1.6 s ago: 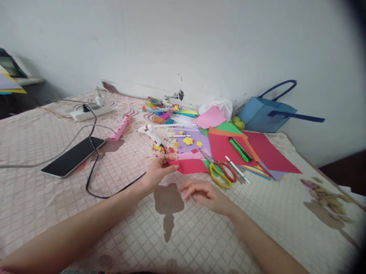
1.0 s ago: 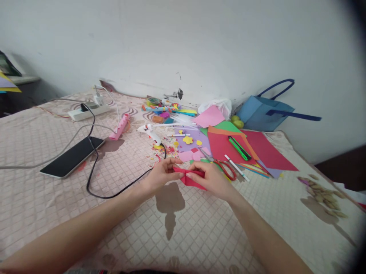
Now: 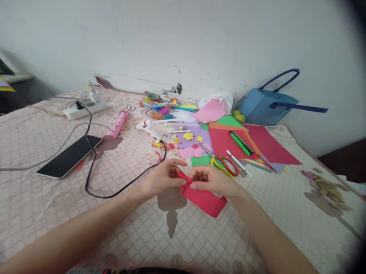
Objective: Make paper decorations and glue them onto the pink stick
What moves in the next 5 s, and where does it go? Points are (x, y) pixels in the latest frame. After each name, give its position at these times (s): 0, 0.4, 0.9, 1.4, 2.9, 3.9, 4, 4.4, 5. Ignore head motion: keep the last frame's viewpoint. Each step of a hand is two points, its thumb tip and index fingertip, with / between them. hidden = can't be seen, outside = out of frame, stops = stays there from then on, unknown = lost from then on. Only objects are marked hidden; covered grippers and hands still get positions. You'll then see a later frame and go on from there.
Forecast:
left hand: (188, 183)/(186, 166) (188, 180)/(186, 169) (187, 173)/(183, 177) (186, 171)/(182, 173) (186, 172)/(184, 176) (186, 165)/(185, 179) (190, 179)/(187, 183) (189, 179)/(183, 183) (188, 177)/(184, 182)
right hand: (191, 188)/(192, 184) (188, 179)/(191, 184) (189, 178)/(194, 183) (190, 178)/(194, 183) (190, 179)/(194, 185) (191, 180)/(196, 185) (191, 181)/(195, 186) (194, 168)/(192, 183) (192, 184)/(197, 192)

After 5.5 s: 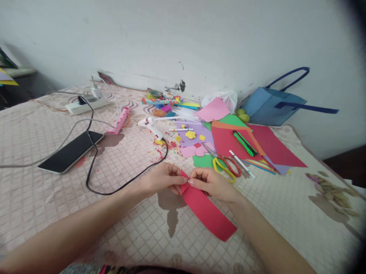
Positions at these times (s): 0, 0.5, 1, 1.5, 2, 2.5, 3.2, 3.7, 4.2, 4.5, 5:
red paper strip: (208, 212) (209, 213) (209, 212) (205, 209) (203, 204) (202, 208) (201, 213) (198, 211) (199, 212) (197, 207) (200, 214)
left hand: (191, 181)/(187, 185) (189, 174)/(184, 179) (190, 173)/(183, 183) (190, 174)/(183, 183) (190, 177)/(183, 183) (189, 181)/(183, 184) (183, 167)/(177, 172) (187, 172)/(181, 179) (188, 171)/(181, 178) (189, 173)/(181, 178) (187, 169)/(181, 174)
right hand: (188, 182)/(194, 188) (189, 181)/(195, 186) (188, 179)/(194, 183) (190, 173)/(194, 178) (191, 168)/(197, 174) (189, 171)/(195, 178) (184, 178)/(190, 184) (185, 174)/(191, 181) (186, 173)/(190, 179) (193, 165)/(188, 175) (185, 176)/(189, 182)

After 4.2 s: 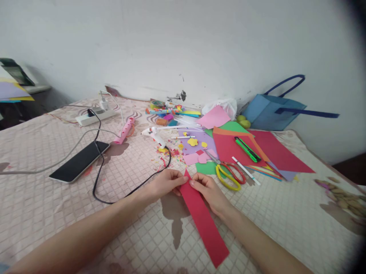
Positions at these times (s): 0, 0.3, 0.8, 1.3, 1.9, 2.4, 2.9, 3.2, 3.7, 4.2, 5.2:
red paper strip: (204, 221) (202, 216) (205, 223) (206, 223) (205, 214) (208, 221) (205, 213) (205, 212) (205, 214) (206, 214) (208, 222)
left hand: (191, 179)/(185, 186) (192, 181)/(184, 186) (190, 177)/(184, 182) (189, 175)/(184, 182) (191, 181)/(183, 187) (190, 180)/(185, 185) (189, 175)/(182, 181) (188, 175)/(182, 181) (189, 175)/(181, 182) (188, 176)/(181, 183) (187, 172)/(185, 181)
right hand: (189, 181)/(193, 187) (196, 172)/(191, 182) (188, 184)/(192, 190) (189, 185)/(194, 190) (195, 174)/(194, 183) (188, 186)/(194, 191) (191, 182)/(193, 188) (191, 183)/(194, 189) (191, 183)/(194, 189) (191, 182)/(194, 189) (189, 185)/(194, 191)

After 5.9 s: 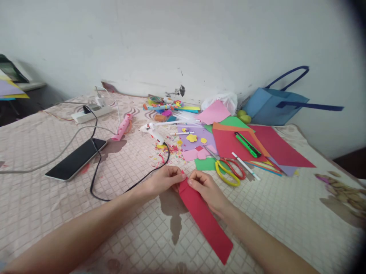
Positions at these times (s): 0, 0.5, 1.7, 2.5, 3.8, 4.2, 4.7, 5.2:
red paper strip: (205, 220) (205, 218) (204, 218) (207, 223) (207, 206) (205, 181) (196, 168) (194, 165)
left hand: (190, 177)/(182, 183) (190, 179)/(183, 186) (190, 183)/(182, 187) (188, 174)/(181, 180) (186, 175)/(179, 180) (182, 166)/(178, 171) (180, 162)/(178, 168) (186, 168)/(181, 173)
right hand: (188, 180)/(192, 186) (190, 177)/(195, 184) (192, 176)/(196, 182) (187, 183)/(193, 189) (187, 184)/(190, 190) (217, 160)/(209, 163) (181, 177)/(179, 172) (189, 172)/(193, 180)

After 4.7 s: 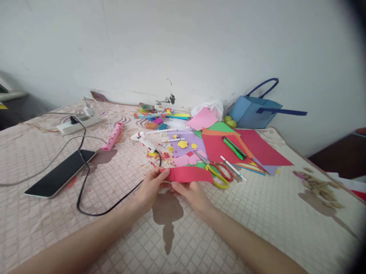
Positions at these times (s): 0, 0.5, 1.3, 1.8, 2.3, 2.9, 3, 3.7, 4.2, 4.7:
red paper strip: (186, 174) (185, 171) (188, 168) (184, 170) (183, 169) (182, 170) (183, 170) (180, 170) (176, 164) (177, 161)
scissors with yellow and red handles: (215, 170) (215, 170) (215, 170) (214, 171) (217, 166) (204, 175) (200, 178) (196, 178) (197, 182) (215, 215)
left hand: (171, 170)/(169, 176) (177, 175)/(172, 180) (177, 175)/(170, 180) (176, 174)/(170, 177) (174, 174)/(169, 176) (174, 173)/(170, 176) (175, 173)/(171, 177) (181, 184)/(175, 185) (173, 171)/(171, 173) (170, 168)/(172, 171)
right hand: (172, 184)/(171, 179) (180, 179)/(184, 186) (194, 171)/(194, 170) (214, 173)/(221, 169) (218, 168)/(221, 169) (190, 178)/(196, 180) (185, 181)/(192, 182) (182, 179)/(189, 179) (184, 180)/(187, 181) (212, 207)/(204, 220)

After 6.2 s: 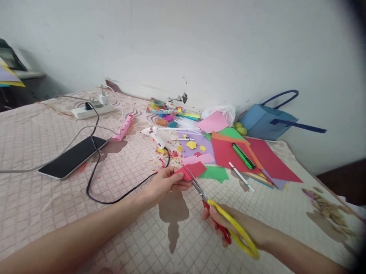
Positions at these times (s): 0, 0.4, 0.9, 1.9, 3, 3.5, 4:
scissors with yellow and red handles: (219, 215) (219, 216) (219, 214) (218, 215) (216, 212) (215, 211) (220, 188)
small folded red paper piece: hidden hidden hidden hidden (186, 177) (186, 178) (181, 170)
right hand: (208, 208)/(205, 220) (208, 207)/(205, 220) (206, 204)/(208, 221) (206, 205)/(208, 222) (204, 200)/(205, 217) (204, 198)/(207, 217) (207, 187)/(213, 189)

